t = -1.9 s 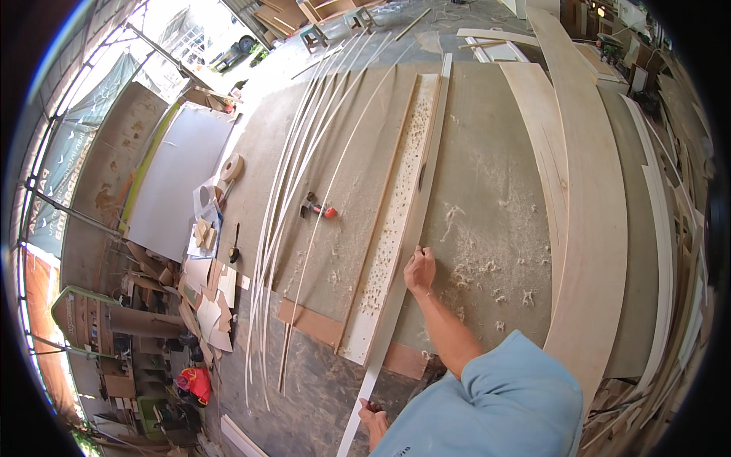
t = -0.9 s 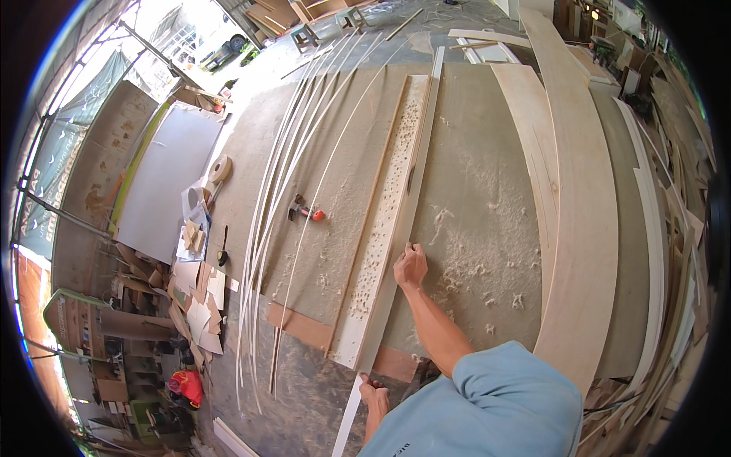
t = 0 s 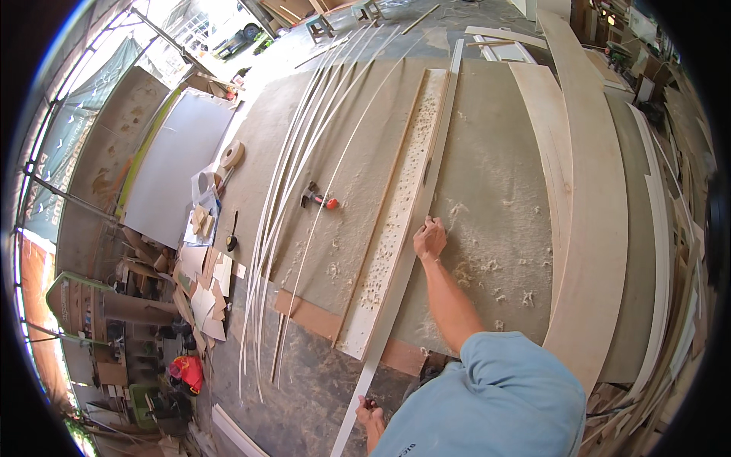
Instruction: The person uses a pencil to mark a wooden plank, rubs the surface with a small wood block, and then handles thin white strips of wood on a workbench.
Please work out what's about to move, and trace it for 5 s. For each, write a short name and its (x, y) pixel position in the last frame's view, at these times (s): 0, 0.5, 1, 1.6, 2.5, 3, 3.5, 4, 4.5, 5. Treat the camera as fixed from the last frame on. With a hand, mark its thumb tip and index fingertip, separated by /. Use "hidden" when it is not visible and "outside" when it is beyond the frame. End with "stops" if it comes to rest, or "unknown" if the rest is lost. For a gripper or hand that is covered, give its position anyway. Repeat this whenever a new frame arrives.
wide white strip: (413, 234) (414, 233) (416, 228) (418, 222) (420, 213) (420, 214) (422, 210) (422, 208) (425, 202) (427, 197)
small wood block: (439, 226) (438, 254) (442, 232) (440, 243) (446, 229) (440, 253) (444, 233) (440, 252) (444, 243) (448, 232)
left hand: (357, 396)/(362, 397) (358, 388)/(363, 390) (362, 372)/(369, 376) (366, 365)/(372, 368) (355, 398)/(359, 399) (355, 392)/(361, 393) (362, 374)/(368, 376) (365, 367)/(371, 369) (359, 390)/(362, 390) (357, 391)/(360, 390)
right hand: (426, 225)/(426, 222) (419, 248)/(422, 240) (423, 230)/(425, 224) (421, 242)/(423, 234) (427, 225)/(429, 218) (419, 248)/(423, 241) (424, 229)/(426, 221) (419, 248)/(421, 240) (424, 239)/(425, 231) (426, 228)/(427, 220)

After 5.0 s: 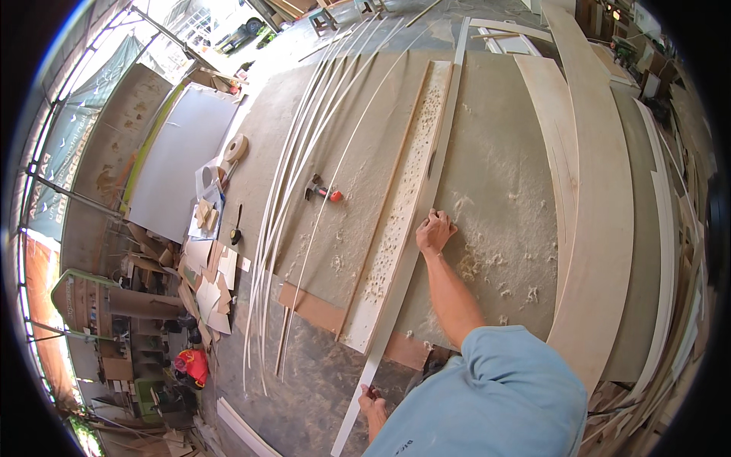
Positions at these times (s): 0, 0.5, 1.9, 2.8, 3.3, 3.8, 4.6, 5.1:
wide white strip: (431, 191) (430, 187) (431, 179) (434, 176) (437, 170) stops
small wood block: (451, 226) (452, 227) (445, 249) (444, 250) (448, 230) (446, 243) (451, 239) (455, 223)
left hand: (360, 385)/(363, 385) (347, 419)/(348, 420) (351, 403)/(356, 406) (358, 385)/(365, 389) (362, 366)/(369, 368) (371, 354)/(377, 359) (355, 405)/(356, 410) (365, 391)/(362, 400)
right hand: (429, 222)/(431, 214) (430, 220)/(431, 212) (421, 242)/(424, 232) (420, 244)/(423, 235) (426, 226)/(428, 218) (423, 236)/(425, 227) (427, 233)/(429, 223) (431, 216)/(433, 209)

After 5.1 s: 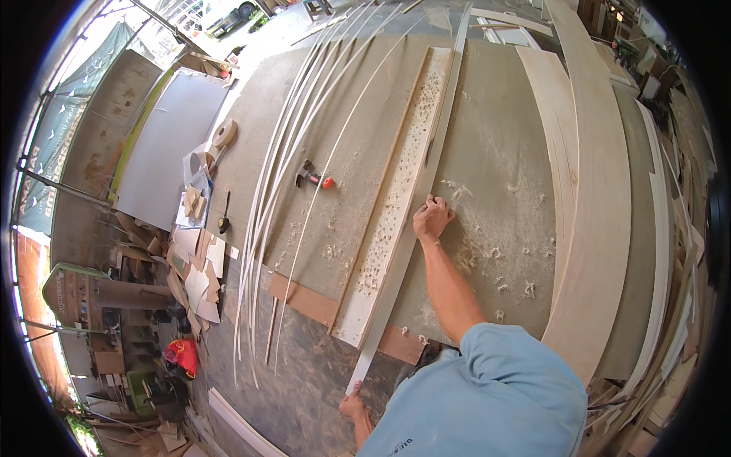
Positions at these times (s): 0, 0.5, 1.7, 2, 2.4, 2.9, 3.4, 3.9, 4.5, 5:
wide white strip: (435, 154) (431, 153) (436, 146) (436, 143) (434, 143) (435, 144) (436, 147) (436, 145) (428, 149) (431, 139)
small wood block: (450, 214) (439, 232) (444, 216) (446, 206) (440, 233) (447, 223) (453, 206) (449, 226) (455, 217) (457, 210)
left hand: (358, 384)/(355, 392) (359, 378)/(355, 384) (372, 343)/(367, 351) (374, 339)/(369, 344) (373, 342)/(367, 347) (386, 327)/(372, 336) (395, 308)/(383, 322) (403, 304)/(387, 320) (397, 306)/(395, 299) (396, 304)/(394, 300)
right hand: (426, 206)/(428, 198) (417, 224)/(420, 215) (422, 210)/(424, 202) (424, 200)/(426, 192) (415, 227)/(421, 216) (420, 216)/(424, 206) (431, 201)/(437, 190) (425, 221)/(430, 209) (430, 210)/(435, 199) (432, 203)/(436, 192)

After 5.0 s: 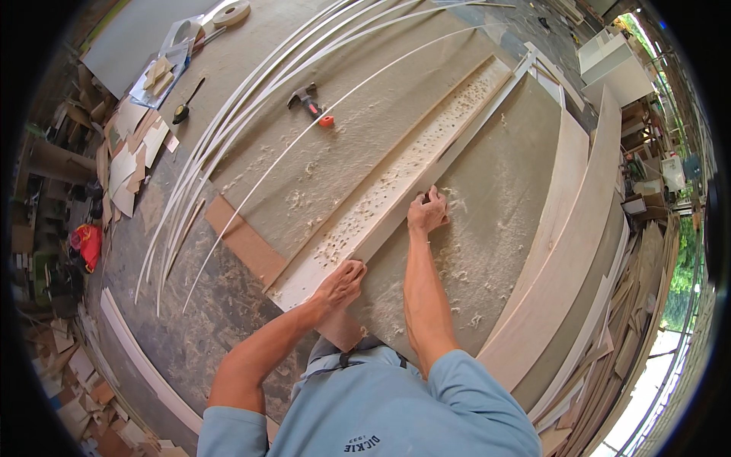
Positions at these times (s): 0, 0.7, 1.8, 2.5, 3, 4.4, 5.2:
wide white strip: (461, 141) (471, 131) (481, 117) (485, 114) (491, 111) (486, 110) (493, 104)
small wood block: (442, 216) (448, 213) (454, 214) (454, 215) (455, 216) (469, 196) (479, 186)
left hand: (346, 283)/(345, 278) (363, 261)/(362, 256) (387, 242)/(386, 237) (402, 227)/(401, 223) (415, 215)/(414, 207) (438, 209)/(441, 208) (449, 194)/(451, 194)
right hand: (422, 196)/(431, 188) (427, 192)/(433, 185) (429, 191)/(431, 194) (428, 191)/(430, 195) (428, 193)/(431, 196) (443, 174)/(446, 177) (452, 162)/(454, 166)

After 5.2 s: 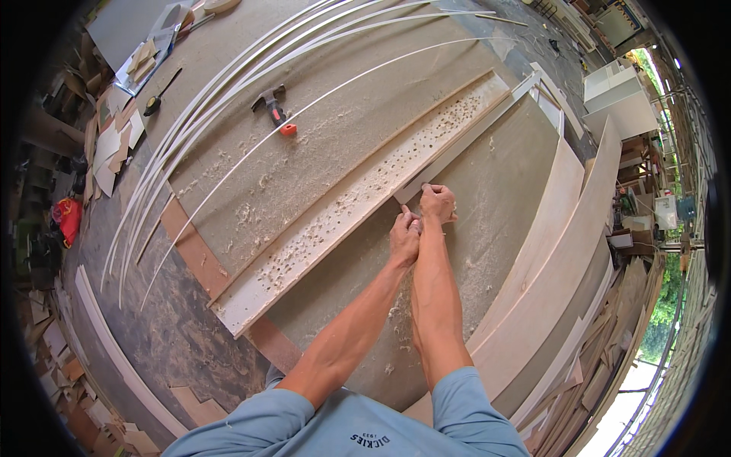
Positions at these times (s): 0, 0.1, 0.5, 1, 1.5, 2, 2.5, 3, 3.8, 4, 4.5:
wide white strip: (482, 126) (482, 125) (488, 122) (487, 126) (478, 128) (487, 124) (530, 154) (507, 225) (447, 295) (439, 298) (408, 325)
small wood block: (452, 215) (452, 214) (455, 209) (457, 208) (455, 203) (456, 205) hidden hidden hidden (358, 394) (345, 383)
thin white strip: hidden hidden hidden (459, 143) (436, 176) (460, 201) (397, 153) (255, 155) (274, 204) (261, 214) (244, 232)
left hand: (415, 222)/(419, 222) (417, 220)/(420, 220) (420, 215)/(423, 215) (422, 212)/(426, 212) (401, 316)/(396, 292) (364, 289)/(355, 263) (249, 276)/(255, 267) (131, 285)/(132, 281) (152, 355)/(151, 354) (156, 367)/(155, 365) (149, 372)/(149, 370)
right hand: (426, 185)/(428, 190) (427, 184)/(429, 189) (430, 182)/(432, 185) (433, 179)/(435, 182) (433, 173)/(434, 174) (447, 176)/(443, 178) (481, 209)/(474, 208) (423, 319)/(422, 314) (356, 375)/(360, 372) (348, 379)/(354, 378) (202, 320)/(205, 311)

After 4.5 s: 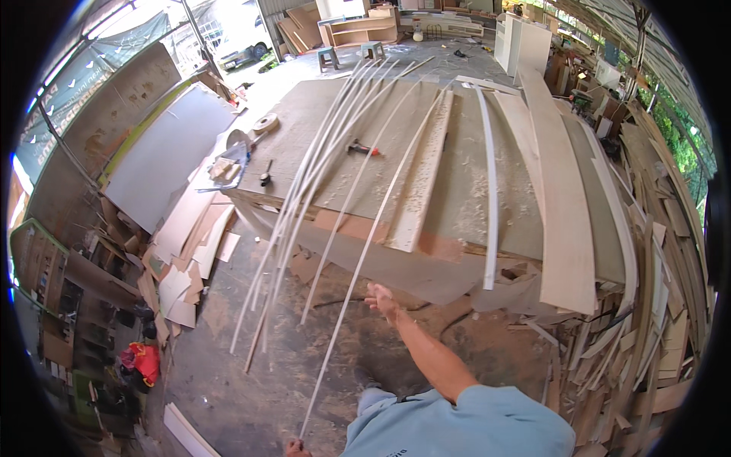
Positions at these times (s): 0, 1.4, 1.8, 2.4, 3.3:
thin white strip: (378, 217) (349, 216) (362, 195) (360, 176) (482, 169)
thin white strip: (361, 171) (361, 171) (348, 180) (358, 173) (480, 167)
left hand: (300, 440)/(299, 438) (314, 380)/(314, 376) (313, 315)/(313, 313) (317, 316)/(310, 310) (562, 311)/(624, 331)
right hand: (373, 286)/(370, 288) (364, 285)/(366, 286) (483, 391)/(491, 391) (454, 430)/(457, 434) (520, 399)/(518, 400)

